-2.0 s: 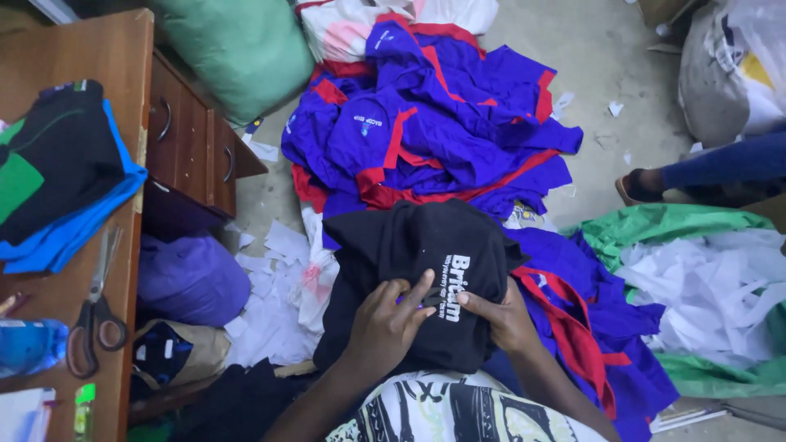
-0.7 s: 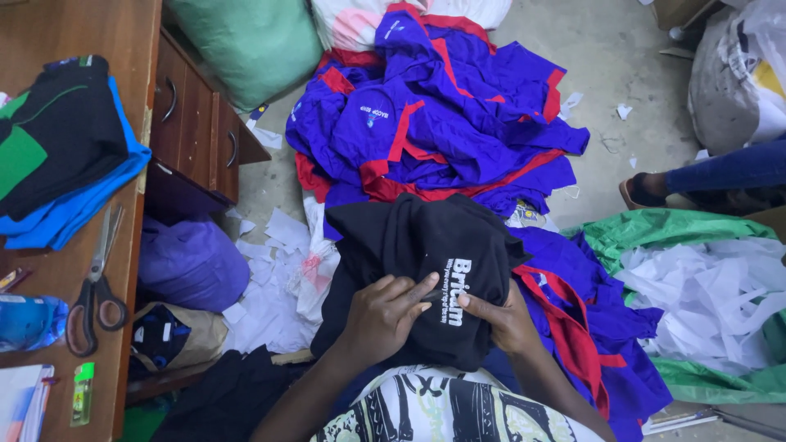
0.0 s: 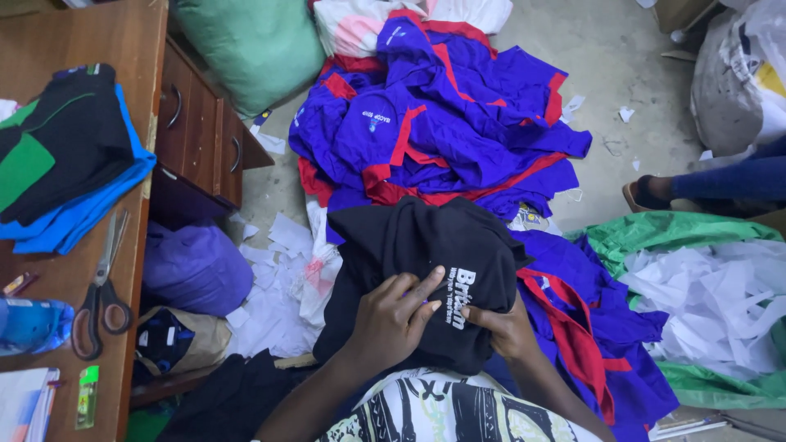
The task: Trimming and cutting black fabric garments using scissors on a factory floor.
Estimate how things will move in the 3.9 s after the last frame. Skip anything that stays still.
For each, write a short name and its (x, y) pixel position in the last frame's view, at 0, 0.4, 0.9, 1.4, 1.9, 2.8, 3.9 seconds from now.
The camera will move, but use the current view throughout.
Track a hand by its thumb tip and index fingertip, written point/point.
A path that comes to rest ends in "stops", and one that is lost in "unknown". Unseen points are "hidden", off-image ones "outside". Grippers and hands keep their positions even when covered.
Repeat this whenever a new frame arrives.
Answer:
left hand: (435, 303)/(440, 269) (430, 302)/(437, 268) (433, 299)/(443, 270) (434, 299)/(441, 267) (430, 300)/(444, 270) (425, 297)/(437, 277) (431, 321)/(437, 289)
right hand: (466, 316)/(471, 275) (464, 317)/(469, 275) (457, 318)/(467, 284) (454, 318)/(467, 281) (455, 318)/(468, 280) (455, 323)/(466, 284) (477, 287)/(467, 266)

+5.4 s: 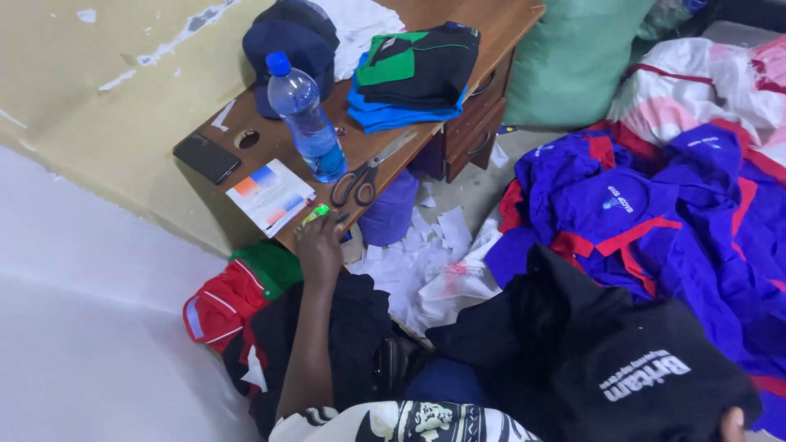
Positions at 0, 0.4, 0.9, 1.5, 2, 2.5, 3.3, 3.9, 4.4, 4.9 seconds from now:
black shirt with Britam logo: hidden (615, 374) (584, 352) (569, 382) (580, 337) (605, 416) (564, 333) (559, 340) (573, 341) (570, 341)
large black-handled scissors: (371, 167) (371, 167) (371, 167) (371, 167) (371, 167) (371, 167) (371, 167) (377, 163) (528, 378) (525, 388)
white backing sheet: hidden hidden (586, 403) (628, 355) (689, 386) (582, 338) (610, 355) (622, 362) (668, 355) (662, 368)
left hand: (340, 224)/(337, 211) (391, 241)/(390, 227) (534, 376)/(559, 365) (554, 322)/(555, 289) (554, 369)/(545, 366) (544, 337)/(545, 321) (469, 254)/(467, 252) (373, 180)/(352, 185) (487, 392)/(500, 371) (480, 413)/(469, 399)

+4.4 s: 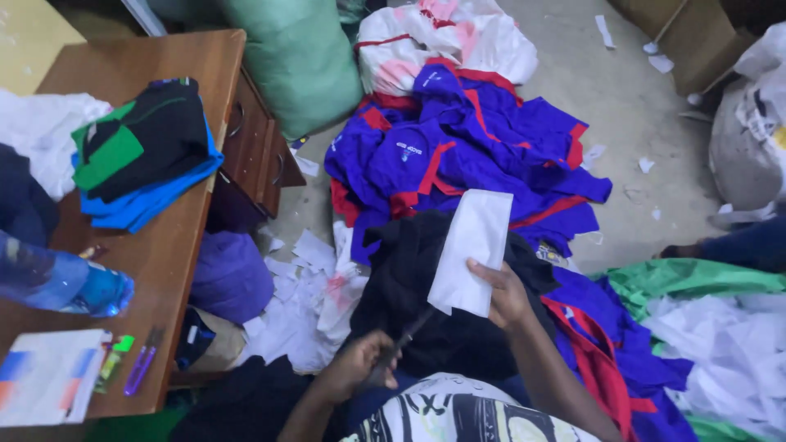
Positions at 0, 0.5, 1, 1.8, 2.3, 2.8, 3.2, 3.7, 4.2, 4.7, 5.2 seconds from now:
black shirt with Britam logo: (418, 289) (415, 290) (409, 289) (400, 282) (428, 269) (434, 269) (423, 283) (433, 273) (426, 271) (442, 269) (444, 280)
large black-handled scissors: (399, 344) (395, 355) (404, 343) (396, 329) (377, 320) (399, 340) (395, 357) (401, 363) (404, 340) (398, 329) (401, 342)
white backing sheet: (473, 252) (476, 263) (472, 287) (451, 305) (432, 339) (449, 307) (479, 292) (448, 310) (425, 320) (421, 312) (466, 302)
left hand: (389, 378)/(391, 352) (389, 400)/(378, 397) (398, 389)/(391, 390) (401, 368)/(394, 363) (331, 343)/(336, 314) (366, 383)/(366, 375) (358, 400)/(368, 388) (374, 414)/(368, 406) (386, 385)/(380, 382) (366, 367)/(363, 360) (364, 372)/(363, 363)
right hand: (475, 266)/(463, 255) (477, 279)/(472, 260) (466, 314)/(461, 292) (441, 339)/(443, 338) (489, 287)/(451, 304) (493, 299)/(486, 285) (490, 298)/(484, 286) (493, 294)/(486, 285) (459, 323)/(461, 291) (468, 312)/(451, 296) (493, 294)/(488, 293)

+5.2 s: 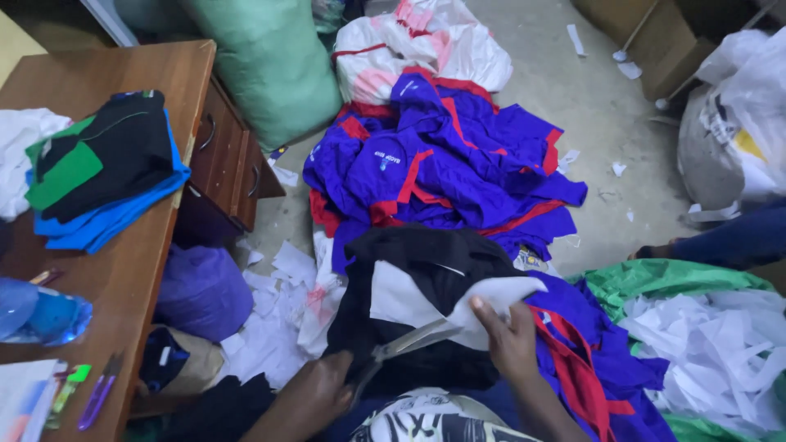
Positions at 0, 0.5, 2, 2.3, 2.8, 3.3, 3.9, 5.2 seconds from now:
black shirt with Britam logo: (424, 289) (416, 285) (398, 287) (386, 281) (288, 369) outside (242, 412) (242, 412)
black shirt with Britam logo: hidden hidden hidden hidden (457, 295) (457, 295) (431, 307) (446, 293)
large black-handled scissors: (382, 352) (387, 357) (374, 354) (369, 264) (153, 424) outside (403, 317) (438, 325)
white backing sheet: (448, 309) (437, 313) (365, 329) (374, 368) (372, 407) (320, 321) hidden hidden
left hand: (346, 384)/(345, 373) (354, 396)/(361, 382) (361, 396)/(356, 393) (392, 306)/(359, 272) outside/(192, 408) outside (400, 374)/(408, 358) (443, 358)/(438, 338)
right hand: (475, 301)/(470, 300) (467, 304)/(463, 303) (394, 358)/(420, 365) (416, 346)/(418, 347) (419, 396)/(414, 382) (348, 313)/(350, 309) (486, 278)/(494, 281) (511, 269)/(516, 226)

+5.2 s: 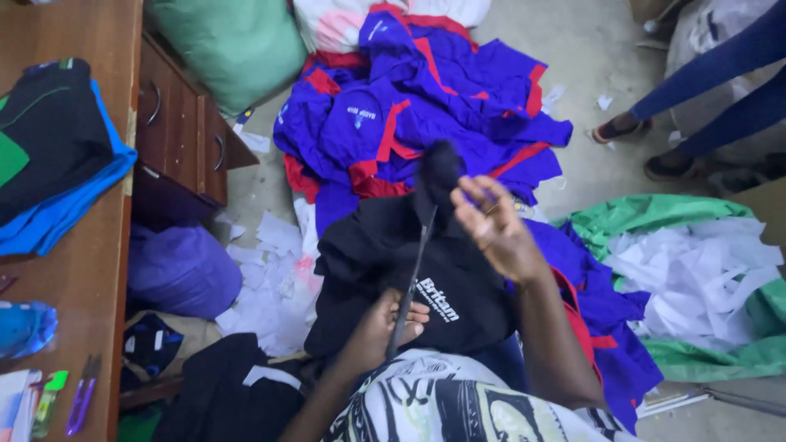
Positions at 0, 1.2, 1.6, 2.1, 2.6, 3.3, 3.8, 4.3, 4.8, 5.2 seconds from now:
black shirt with Britam logo: (411, 264) (408, 266) (408, 265) (391, 289) (387, 286) (390, 304) (402, 265) (376, 270) (369, 278) (358, 278)
large black-handled scissors: (408, 295) (304, 261) (323, 240) (329, 252) (295, 217) (313, 230) (334, 247) (374, 321) (371, 322) (361, 314)
white backing sheet: hidden (376, 296) (366, 291) (359, 239) (398, 228) (382, 247) (376, 248) (437, 218) (420, 239) (397, 262)
left hand: (414, 328)/(409, 308) (341, 312)/(344, 274) (337, 278)/(311, 263) (361, 285)/(349, 277) (320, 234)/(313, 234) (358, 273)/(338, 249) (357, 294)/(354, 271) (361, 377)/(357, 370) (364, 378)/(360, 375) (367, 354)/(364, 352)
right hand: (478, 233)/(481, 186) (392, 295)/(382, 297) (374, 276)/(384, 284) (359, 240)/(365, 247) (426, 191)/(422, 194) (416, 209)/(419, 201) (350, 330)/(355, 275) (434, 228)/(424, 222) (418, 247)/(407, 242) (392, 287)/(387, 279)

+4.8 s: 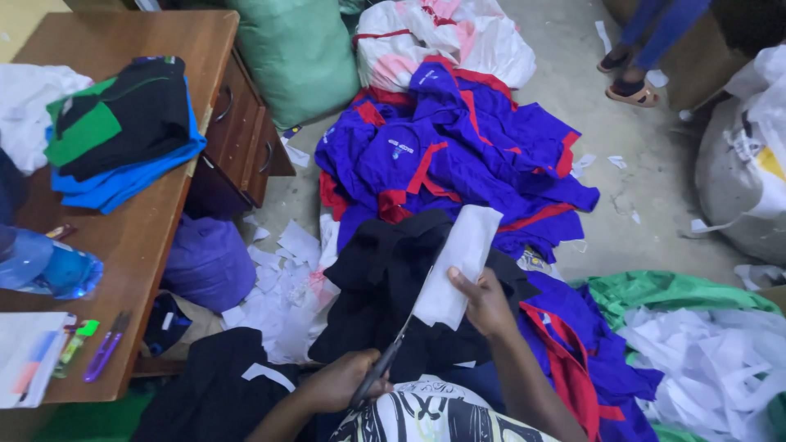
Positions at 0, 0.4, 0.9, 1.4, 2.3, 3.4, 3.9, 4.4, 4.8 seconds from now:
black shirt with Britam logo: (405, 295) (396, 293) (406, 291) (406, 291) (412, 279) (404, 286) (406, 282) (415, 278) (423, 285)
large black-handled scissors: (399, 338) (392, 328) (368, 311) (383, 339) (379, 326) (384, 342) (386, 333) (377, 337) (353, 302)
white backing sheet: (457, 266) (432, 285) (427, 305) (476, 288) (442, 317) (461, 295) (439, 319) (408, 331) (381, 343)
left hand: (386, 390)/(382, 388) (393, 367)/(389, 365) (334, 348)/(331, 328) (346, 375)/(348, 361) (344, 364)/(342, 347) (356, 378)/(354, 374) (358, 367)/(355, 354) (351, 380)/(345, 371) (353, 344)/(338, 338)
right hand: (454, 274)/(444, 268) (425, 307)/(420, 300) (460, 277)/(430, 274) (477, 284)/(470, 282) (451, 318)/(450, 290) (457, 303)/(450, 294) (430, 336)/(438, 348) (413, 340)/(412, 339) (388, 358)/(390, 321)

